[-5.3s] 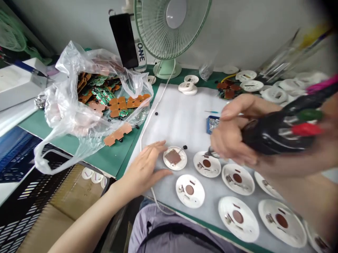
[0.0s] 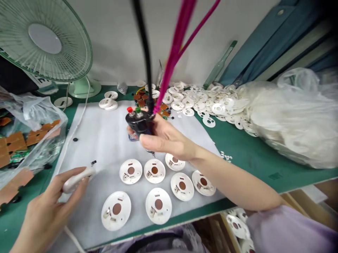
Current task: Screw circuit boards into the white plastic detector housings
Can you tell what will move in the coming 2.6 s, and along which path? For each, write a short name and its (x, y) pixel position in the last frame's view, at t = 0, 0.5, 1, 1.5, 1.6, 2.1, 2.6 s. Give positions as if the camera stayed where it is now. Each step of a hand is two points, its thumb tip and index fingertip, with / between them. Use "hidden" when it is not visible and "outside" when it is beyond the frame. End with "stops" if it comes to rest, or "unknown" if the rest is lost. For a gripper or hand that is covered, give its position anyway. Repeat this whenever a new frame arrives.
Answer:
black and blue electric screwdriver: (143, 126) (131, 127) stops
white round housing with brown circuit board: (78, 179) (88, 184) (87, 185) (86, 185) (88, 185) (83, 188) hidden
white round cover plate with center hole: hidden hidden (129, 155) (111, 149) (110, 148) (101, 155) (93, 184)
left hand: (81, 179)/(80, 171) (64, 193)/(70, 182) (105, 176)/(108, 170) (89, 195)/(101, 189) (87, 198)/(102, 187) (88, 203)/(97, 187) (93, 198)/(84, 176)

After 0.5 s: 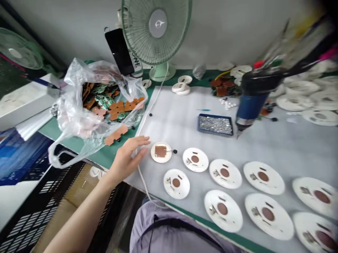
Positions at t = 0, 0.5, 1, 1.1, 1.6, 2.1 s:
white round cover plate with center hole: hidden (204, 143) (181, 131) (180, 130) (172, 133) (163, 154)
left hand: (146, 150)/(150, 144) (173, 152)/(174, 149) (160, 160)/(168, 160) (158, 161)/(169, 159) (159, 165)/(167, 158) (161, 163)/(159, 144)

